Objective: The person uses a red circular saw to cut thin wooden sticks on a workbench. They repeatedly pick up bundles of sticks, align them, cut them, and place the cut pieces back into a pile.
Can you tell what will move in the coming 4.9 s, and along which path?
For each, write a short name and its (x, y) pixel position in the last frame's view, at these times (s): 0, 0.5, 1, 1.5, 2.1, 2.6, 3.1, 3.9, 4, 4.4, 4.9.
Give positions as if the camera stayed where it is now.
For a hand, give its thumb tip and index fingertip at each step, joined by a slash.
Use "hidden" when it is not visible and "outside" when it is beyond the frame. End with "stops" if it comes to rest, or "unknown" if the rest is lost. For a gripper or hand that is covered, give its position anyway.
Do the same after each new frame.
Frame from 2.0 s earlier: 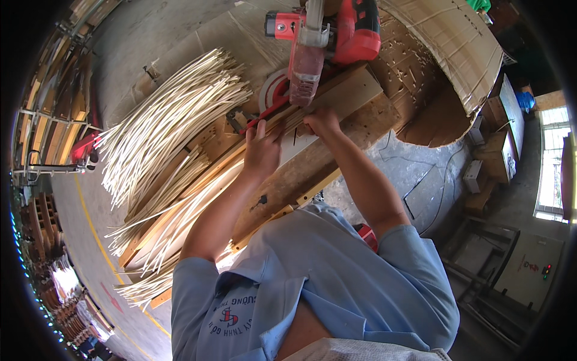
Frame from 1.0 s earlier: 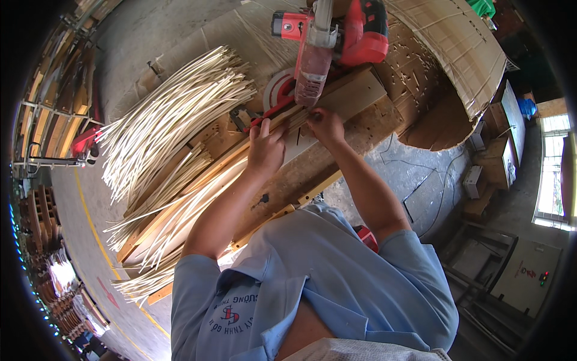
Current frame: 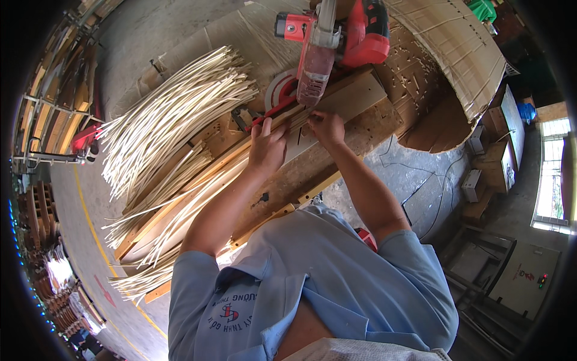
right hand: (308, 118)/(309, 114) (309, 117)/(310, 115) (308, 117)/(310, 113) (308, 120)/(310, 112) (304, 134)/(303, 117) (315, 121)/(315, 117) (316, 118)/(317, 115) (298, 141)/(300, 119) stops

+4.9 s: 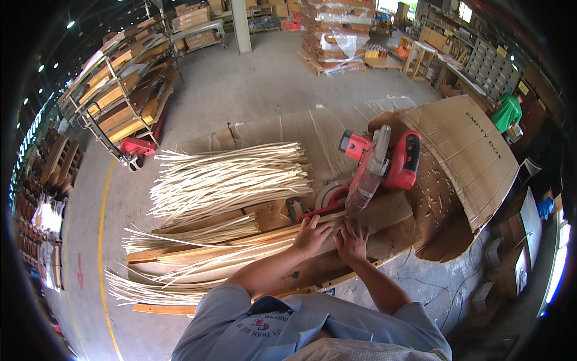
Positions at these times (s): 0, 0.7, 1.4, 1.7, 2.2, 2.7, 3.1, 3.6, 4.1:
red circular miter saw: (380, 167) (380, 167) (379, 167) (374, 179) (372, 191) (369, 190) (367, 191) stops
right hand: (335, 239)/(341, 222) (435, 169)/(422, 178) (399, 132)/(401, 132) (395, 158)/(413, 157) (390, 183)/(401, 191) (387, 196)/(398, 202) (383, 204)/(395, 209) (382, 208)/(395, 210) (376, 218)/(390, 217)

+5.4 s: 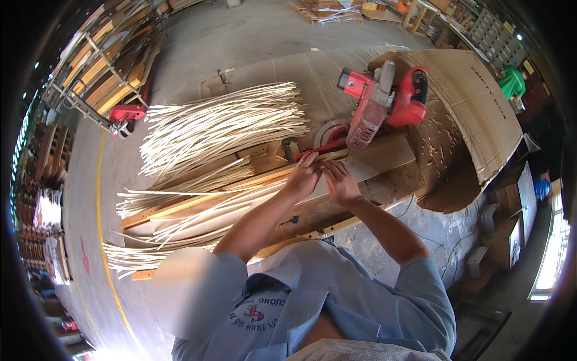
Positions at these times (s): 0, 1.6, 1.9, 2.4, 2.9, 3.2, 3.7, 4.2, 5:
bundle of thin pale sticks: (254, 189) (208, 123) hidden hidden hidden hidden hidden hidden hidden
bundle of thin pale sticks: hidden hidden hidden (185, 239) (182, 228) (182, 236) (184, 231) (190, 241) (183, 226)
left hand: (320, 174)/(324, 169) (203, 247)/(200, 242) (188, 248)/(190, 244) (198, 256)/(201, 252) (204, 254)/(206, 250) (204, 254)/(207, 249) (205, 253)/(208, 249) (207, 253)/(209, 249) (223, 245)/(214, 234)
right hand: (328, 178)/(324, 169) (256, 113)/(272, 104) (224, 116)/(230, 112) (217, 236)/(215, 226) (212, 223)/(216, 219) (215, 230)/(214, 223) (213, 226)/(215, 216) (219, 234)/(219, 229) (215, 224)/(221, 215)

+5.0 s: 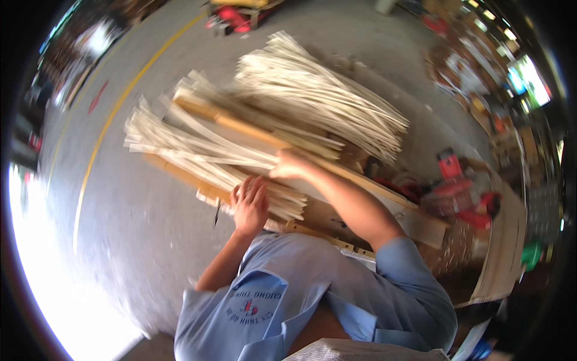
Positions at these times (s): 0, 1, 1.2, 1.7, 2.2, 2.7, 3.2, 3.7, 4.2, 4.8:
bundle of thin pale sticks: (236, 153) (381, 13) (388, 16) (292, 88) (324, 196) (329, 185) (336, 177) (333, 175) (336, 173) (338, 175)
left hand: (263, 198)/(263, 183) (392, 172)/(399, 146) (384, 170)/(391, 156) (349, 137)/(350, 126) (325, 204)/(329, 191) (326, 189)/(317, 184) (333, 180)/(324, 175) (331, 179)/(322, 174) (332, 177)/(330, 169) (376, 203)/(386, 199)
right hand: (270, 175)/(278, 171) (332, 175)/(335, 177) (330, 177)/(332, 176) (341, 185)/(345, 185) (361, 210)/(363, 208) (371, 206)/(380, 196) (366, 211)/(387, 200) stops

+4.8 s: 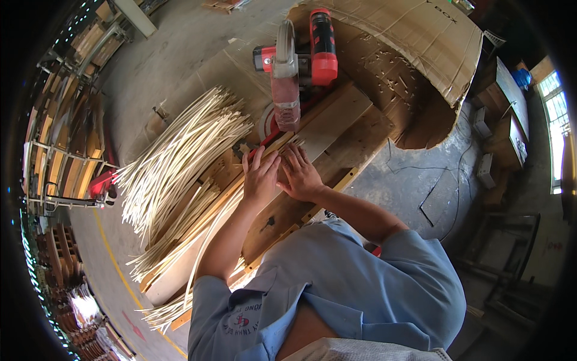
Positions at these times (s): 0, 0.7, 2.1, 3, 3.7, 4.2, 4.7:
bundle of thin pale sticks: (226, 204) (231, 201) (233, 201) (237, 201) stops
right hand: (277, 184)/(279, 154) (311, 135)/(313, 138) (301, 140)/(302, 141) (301, 140)/(302, 142) (301, 140)/(302, 143) stops

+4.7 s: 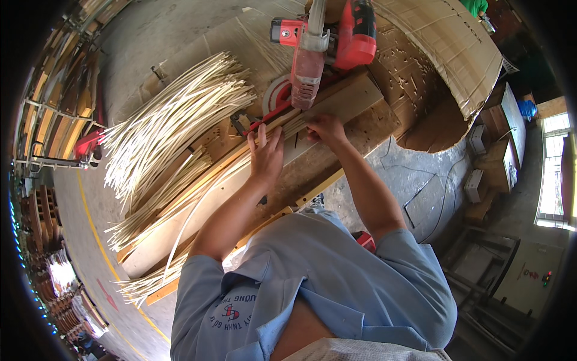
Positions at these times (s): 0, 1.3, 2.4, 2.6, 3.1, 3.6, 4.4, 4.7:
red circular miter saw: (322, 44) (322, 44) (322, 44) (322, 44) (324, 45) (317, 57) (318, 74) (318, 73)
right hand: (306, 121)/(307, 127) (305, 128)/(308, 120) (290, 153)/(295, 125) (314, 130)/(317, 117) outside/(344, 3) (339, 11)/(366, 21) (342, 59)/(361, 69) (341, 68)/(360, 76)

